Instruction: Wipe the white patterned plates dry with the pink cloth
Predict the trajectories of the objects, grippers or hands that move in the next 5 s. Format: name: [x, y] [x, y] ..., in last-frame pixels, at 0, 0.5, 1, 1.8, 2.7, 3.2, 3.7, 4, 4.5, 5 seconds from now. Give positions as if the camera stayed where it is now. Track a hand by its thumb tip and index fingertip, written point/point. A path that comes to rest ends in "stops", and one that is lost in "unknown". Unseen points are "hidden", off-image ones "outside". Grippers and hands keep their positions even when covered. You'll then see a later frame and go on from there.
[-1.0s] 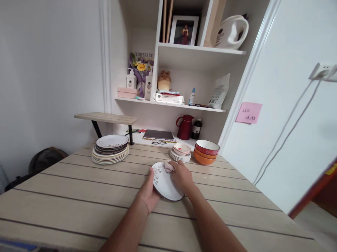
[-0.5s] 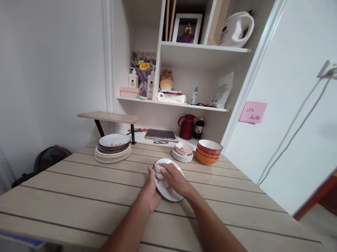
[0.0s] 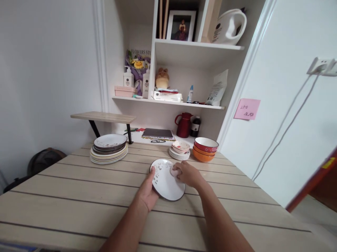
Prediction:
white patterned plate: [167, 179] [169, 180] [165, 179] [166, 178] [167, 178] [164, 179] [167, 162] [171, 163] [166, 171] [162, 166]
pink cloth: [175, 172] [156, 169] [180, 189] [175, 176] [175, 169] [158, 178] [174, 161] [180, 160] [191, 158] [200, 157]
left hand: [157, 167]/[165, 168] [152, 166]/[165, 166] [153, 167]/[162, 167] [152, 167]/[160, 165] [155, 167]/[162, 166] [151, 166]/[163, 165] [145, 164]/[154, 164] [154, 164]/[154, 161] [154, 162]/[164, 161] [156, 166]/[158, 162]
right hand: [180, 178]/[174, 172] [159, 173]/[155, 165] [179, 184]/[177, 178] [178, 178]/[175, 171] [177, 171]/[174, 165] [160, 189]/[157, 179] [171, 169]/[169, 160] [180, 161]/[181, 151] [178, 163]/[173, 157] [203, 151]/[200, 151]

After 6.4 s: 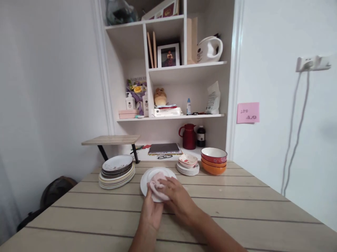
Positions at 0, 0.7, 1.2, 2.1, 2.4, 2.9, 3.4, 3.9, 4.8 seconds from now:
white patterned plate: [158, 183] [182, 197] [184, 186] [178, 186] [177, 191] [175, 191] [168, 194] [169, 195] [175, 194]
pink cloth: [157, 186] [165, 176] [190, 167] [193, 171] [192, 172] [192, 169] [178, 170] [172, 190] [186, 198]
left hand: [153, 184]/[157, 176] [174, 188]/[177, 180] [185, 203]/[189, 187] [158, 180]/[165, 174] [170, 187]/[175, 186] [172, 192]/[170, 185] [167, 197]/[162, 188] [169, 196]/[168, 186] [171, 192]/[173, 189]
right hand: [163, 198]/[154, 188] [174, 188]/[162, 180] [189, 172]/[189, 167] [187, 181]/[187, 168] [185, 181]/[183, 167] [200, 163]/[192, 166] [180, 179]/[176, 171] [184, 204]/[171, 193] [183, 200]/[182, 193]

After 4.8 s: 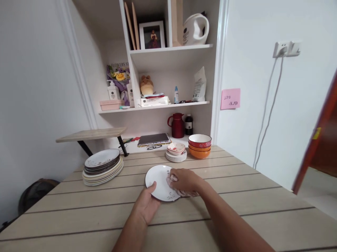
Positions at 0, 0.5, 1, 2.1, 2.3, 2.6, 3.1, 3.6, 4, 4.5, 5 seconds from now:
white patterned plate: [163, 183] [167, 183] [175, 191] [172, 186] [169, 185] stops
pink cloth: [174, 184] [172, 172] [150, 182] [159, 180] [164, 191] [174, 192] [174, 171] [168, 191] [171, 170] [158, 187] [171, 176]
left hand: [160, 181]/[162, 177] [164, 188]/[162, 175] [170, 194]/[169, 177] [161, 177]/[169, 173] [157, 174]/[169, 173] [154, 176]/[167, 173] [157, 176]/[164, 175] [156, 177]/[166, 175] [151, 177]/[161, 174] [152, 178]/[164, 174] [152, 177]/[161, 174]
right hand: [171, 186]/[170, 180] [169, 175]/[171, 166] [152, 187]/[149, 180] [164, 187]/[159, 188] [172, 196]/[166, 197] [176, 198]/[170, 198] [174, 173]/[172, 171] [167, 197]/[164, 194] [168, 173]/[169, 168] [163, 196]/[152, 181] [172, 182]/[168, 177]

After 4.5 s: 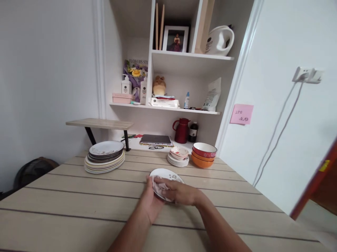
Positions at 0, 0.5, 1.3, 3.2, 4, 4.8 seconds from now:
pink cloth: [159, 187] [172, 178] [172, 173] [178, 180] [162, 173] [159, 172]
right hand: [164, 197]/[154, 180] [172, 185]/[168, 180] [171, 178]/[169, 175] [175, 182]/[174, 176] [162, 181]/[160, 173] [157, 178]/[157, 171]

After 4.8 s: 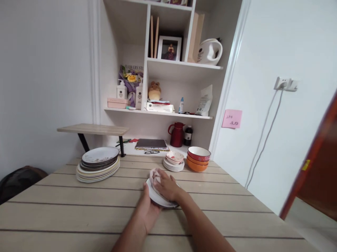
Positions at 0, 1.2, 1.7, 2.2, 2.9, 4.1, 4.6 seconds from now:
pink cloth: [155, 177] [169, 182] [152, 187] [162, 180] [168, 196] [167, 182] [162, 201]
right hand: [153, 183]/[153, 176] [166, 190]/[165, 180] [153, 193]/[148, 184] [162, 189]/[160, 183] [171, 202]/[163, 190] [165, 182]/[165, 174] [159, 203]/[155, 192]

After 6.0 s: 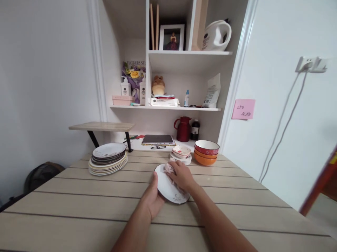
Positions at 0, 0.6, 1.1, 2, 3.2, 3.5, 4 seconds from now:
pink cloth: [170, 170] [162, 185] [176, 177] [167, 169] [174, 185] [167, 186] [178, 184]
right hand: [169, 173]/[169, 166] [161, 190]/[158, 182] [178, 182]/[176, 173] [168, 172]/[167, 169] [181, 192]/[172, 179] [164, 184]/[163, 175] [182, 188]/[178, 183]

